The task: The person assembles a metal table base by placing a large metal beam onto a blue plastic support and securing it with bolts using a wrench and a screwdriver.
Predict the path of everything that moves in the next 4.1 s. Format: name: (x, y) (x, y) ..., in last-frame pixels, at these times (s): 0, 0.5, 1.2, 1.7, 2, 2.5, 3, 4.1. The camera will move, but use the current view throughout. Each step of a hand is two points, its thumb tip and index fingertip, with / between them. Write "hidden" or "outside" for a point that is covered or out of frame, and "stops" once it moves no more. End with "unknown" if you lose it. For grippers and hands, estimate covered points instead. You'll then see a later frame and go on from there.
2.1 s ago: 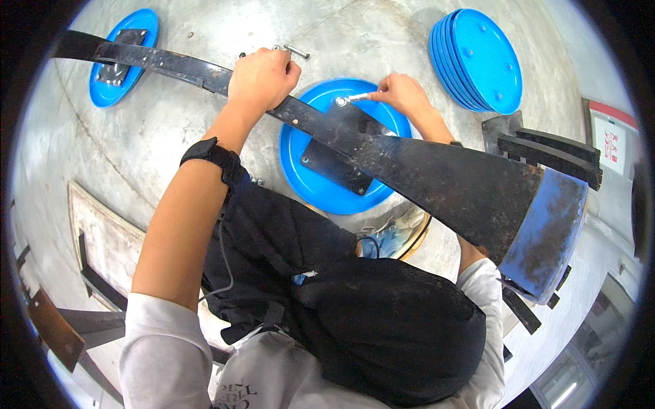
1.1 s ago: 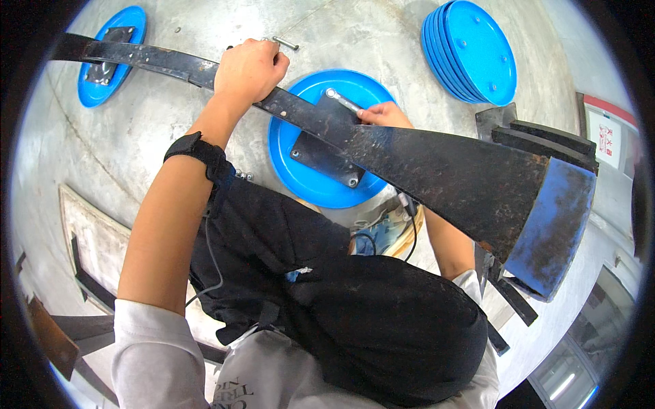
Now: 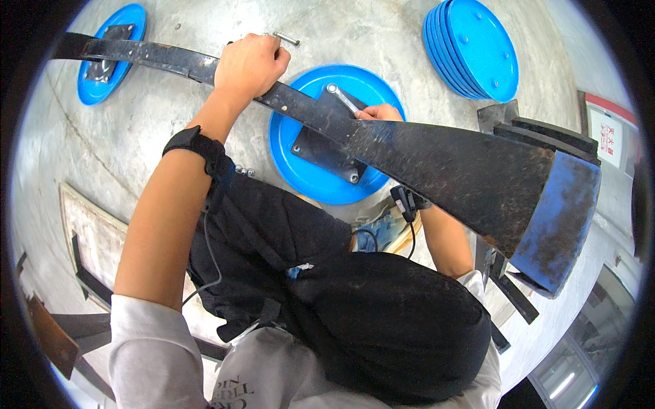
silver combination wrench: (354, 109) (366, 85) (361, 110) (360, 107) (363, 101) (363, 65) (366, 69) (369, 85)
right hand: (358, 116)/(358, 125) (369, 88)/(379, 91) (362, 115)/(362, 125) (361, 110)/(366, 122) (363, 103)/(372, 115) (356, 78)/(363, 69) (344, 78)/(343, 71) (343, 88)/(362, 87)

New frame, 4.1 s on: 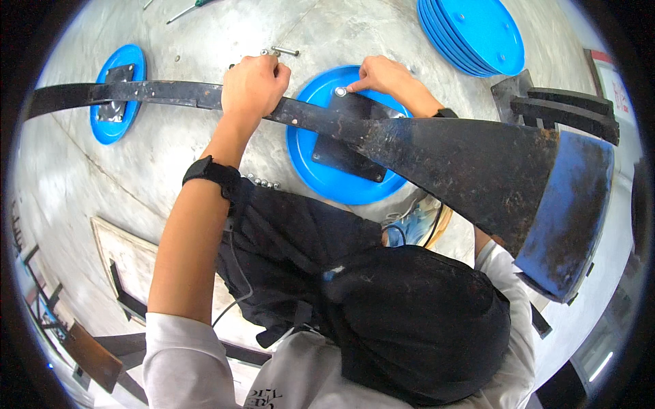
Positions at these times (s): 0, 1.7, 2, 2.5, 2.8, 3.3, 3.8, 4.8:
silver combination wrench: (375, 82) (370, 104) (360, 64) (382, 97) (369, 107) (369, 108) (366, 103) (367, 100)
right hand: (350, 89)/(369, 85) (352, 97)/(365, 111) (352, 83)/(362, 73) (362, 87)/(369, 93) (356, 103)/(363, 105) (354, 100)/(364, 108) (352, 98)/(369, 110) (354, 97)/(361, 103)

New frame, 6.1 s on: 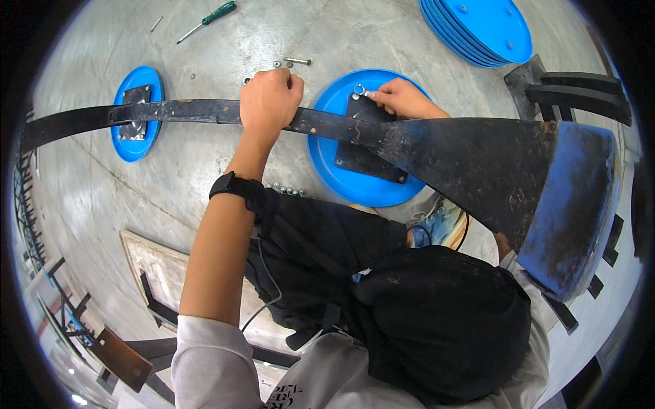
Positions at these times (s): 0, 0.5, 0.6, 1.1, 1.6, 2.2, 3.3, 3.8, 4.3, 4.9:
silver combination wrench: (387, 99) (389, 90) (390, 90) (378, 69) (386, 98) (388, 88) (383, 105) (368, 63) (378, 82) (389, 90)
right hand: (371, 92)/(381, 104) (368, 97)/(383, 100) (367, 96)/(383, 95) (365, 91)/(371, 79) (378, 94)/(380, 99) (378, 91)/(391, 89) (385, 107)/(389, 113) (369, 71)/(371, 64) (374, 83)/(380, 86) (382, 94)/(393, 94)

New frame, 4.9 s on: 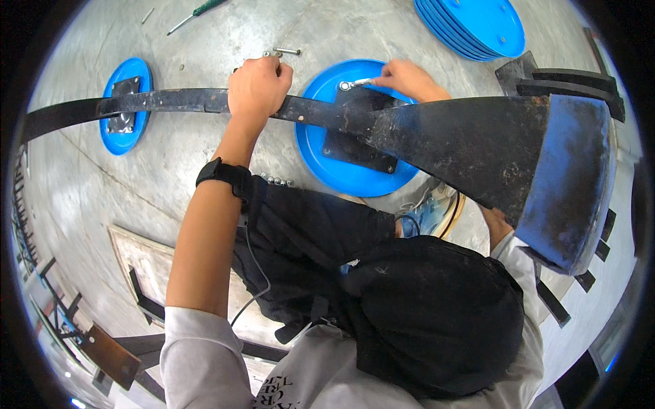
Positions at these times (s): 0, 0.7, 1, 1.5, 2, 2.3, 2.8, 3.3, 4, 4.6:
silver combination wrench: (377, 81) (374, 55) (374, 95) (373, 95) (354, 54) (359, 56) (371, 62) stops
right hand: (369, 85)/(380, 85) (371, 62)/(378, 63) (378, 96)/(381, 98) (376, 97)/(381, 100) (355, 59)/(354, 49) (361, 60)/(359, 51) (366, 68)/(371, 62) (370, 70)/(373, 64) (368, 70)/(370, 60) (363, 71)/(371, 61)

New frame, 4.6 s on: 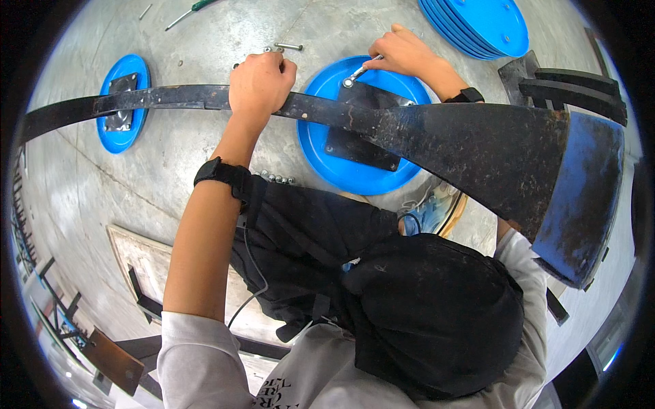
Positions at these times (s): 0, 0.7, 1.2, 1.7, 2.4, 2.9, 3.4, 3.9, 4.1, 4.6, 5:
silver combination wrench: (377, 58) (379, 73) (380, 78) (379, 92) (378, 75) (348, 46) (364, 51) (378, 94) (377, 91) (381, 86) (338, 45)
right hand: (369, 67)/(377, 57) (372, 79)/(382, 76) (378, 78)/(387, 77) (380, 93)/(386, 105) (377, 77)/(388, 78) (350, 65)/(351, 52) (355, 80)/(357, 70) (361, 90)/(367, 98) (359, 87)/(367, 98) (358, 84)/(366, 85) (342, 71)/(343, 63)

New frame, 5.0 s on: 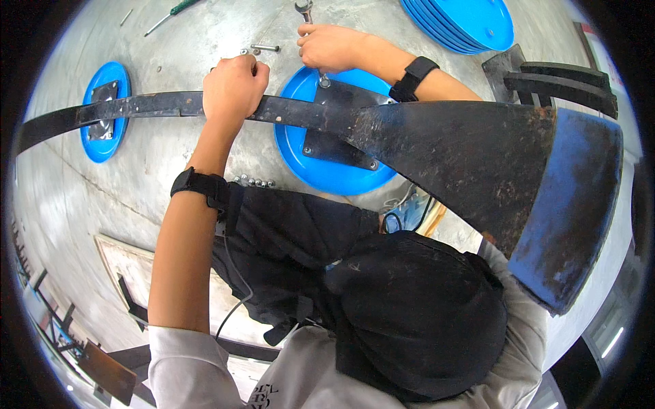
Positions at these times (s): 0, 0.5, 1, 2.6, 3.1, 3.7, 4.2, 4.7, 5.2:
silver combination wrench: (313, 43) (353, 91) (348, 91) (347, 83) (360, 66) (372, 199) (371, 201) (396, 189) (415, 174)
short silver bolt: (324, 83) (324, 83) (321, 80) (323, 74) (344, 61) (357, 209) (219, 152) (225, 170) hidden
left hand: (260, 64)/(251, 74) (259, 61)/(250, 72) (258, 62)/(248, 71) (260, 61)/(249, 71) (260, 61)/(252, 68) (349, 205)/(352, 192) (233, 154)/(234, 145) (221, 172)/(222, 169) (225, 169)/(227, 167)
right hand: (318, 69)/(319, 62) (339, 87)/(346, 87) (336, 88)/(345, 93) (336, 84)/(343, 89) (339, 81)/(340, 71) (368, 210)/(374, 203) (353, 213)/(351, 204) (368, 198)/(368, 194) (381, 183)/(382, 181)

